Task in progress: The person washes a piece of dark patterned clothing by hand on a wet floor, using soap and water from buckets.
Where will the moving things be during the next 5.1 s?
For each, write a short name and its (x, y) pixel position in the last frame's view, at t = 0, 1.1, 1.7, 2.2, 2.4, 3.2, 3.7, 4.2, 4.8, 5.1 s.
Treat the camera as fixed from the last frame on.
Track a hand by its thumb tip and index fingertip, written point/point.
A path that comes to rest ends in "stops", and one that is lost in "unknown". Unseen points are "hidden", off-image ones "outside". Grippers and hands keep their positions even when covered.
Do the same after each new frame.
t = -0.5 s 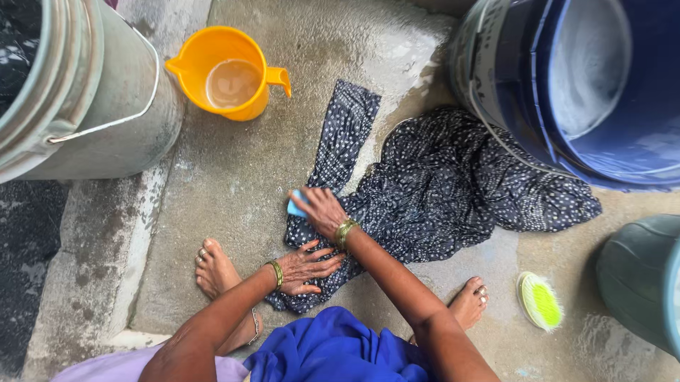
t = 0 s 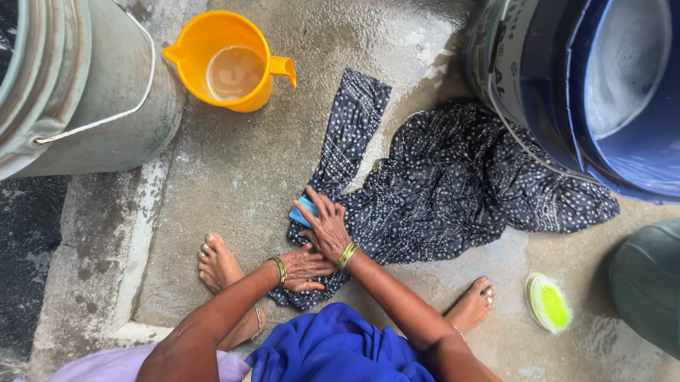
dark patterned garment: (430, 196) (429, 184) (437, 179) (423, 184) (422, 190) (428, 176) (379, 214) (373, 216) (359, 212) (377, 209)
blue soap bar: (304, 211) (372, 46) (374, 60) (319, 205) (347, 184) (444, 241) (314, 227) (348, 208) (463, 228) (367, 231)
left hand: (322, 290)/(336, 267) (321, 284)/(340, 258) (319, 282)/(338, 257) (314, 283)/(329, 263) (316, 283)/(335, 262) (375, 261)/(390, 233) (241, 256)/(257, 248) (239, 255)/(246, 246) (262, 240)/(263, 230) (361, 198)/(365, 172)
right hand: (303, 229)/(297, 201) (366, 74)/(360, 44) (359, 89)/(360, 56) (309, 222)/(297, 191) (345, 201)/(332, 181) (432, 212)/(446, 190) (316, 240)/(298, 223) (338, 211)/(337, 197) (420, 223)/(430, 207) (362, 242)/(357, 224)

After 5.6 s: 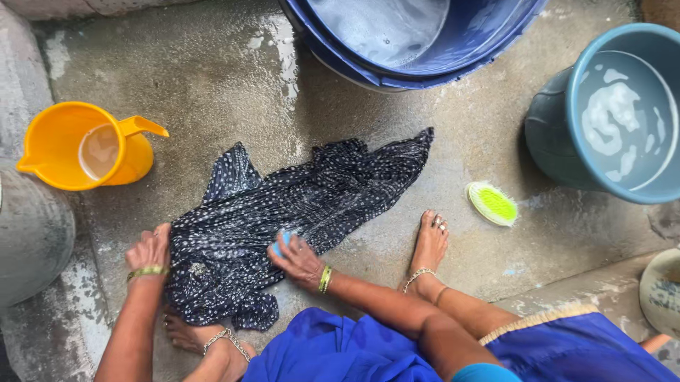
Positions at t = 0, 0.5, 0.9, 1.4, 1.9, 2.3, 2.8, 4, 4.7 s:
dark patterned garment: (292, 212) (269, 218) (295, 220) (292, 190) (289, 190) (286, 197) (281, 196) (279, 218) (274, 209)
blue soap bar: (283, 243) (344, 183) (362, 186) (362, 186) (357, 175) (326, 213) (271, 232) (223, 156) (176, 101)
left hand: (166, 240)/(174, 228) (315, 171)/(310, 157) (327, 170)/(318, 165) (262, 164)/(251, 156) (262, 268)/(278, 248) (239, 293)/(252, 280) (236, 296)/(244, 286) (286, 281)/(273, 266) (281, 276)/(273, 266)
right hand: (293, 254)/(275, 241) (354, 171)/(347, 164) (398, 157)/(414, 141) (444, 160)/(449, 149) (348, 188)/(348, 168) (337, 226)/(325, 213) (296, 234)/(275, 229) (251, 173)/(227, 163) (197, 124)/(175, 106)

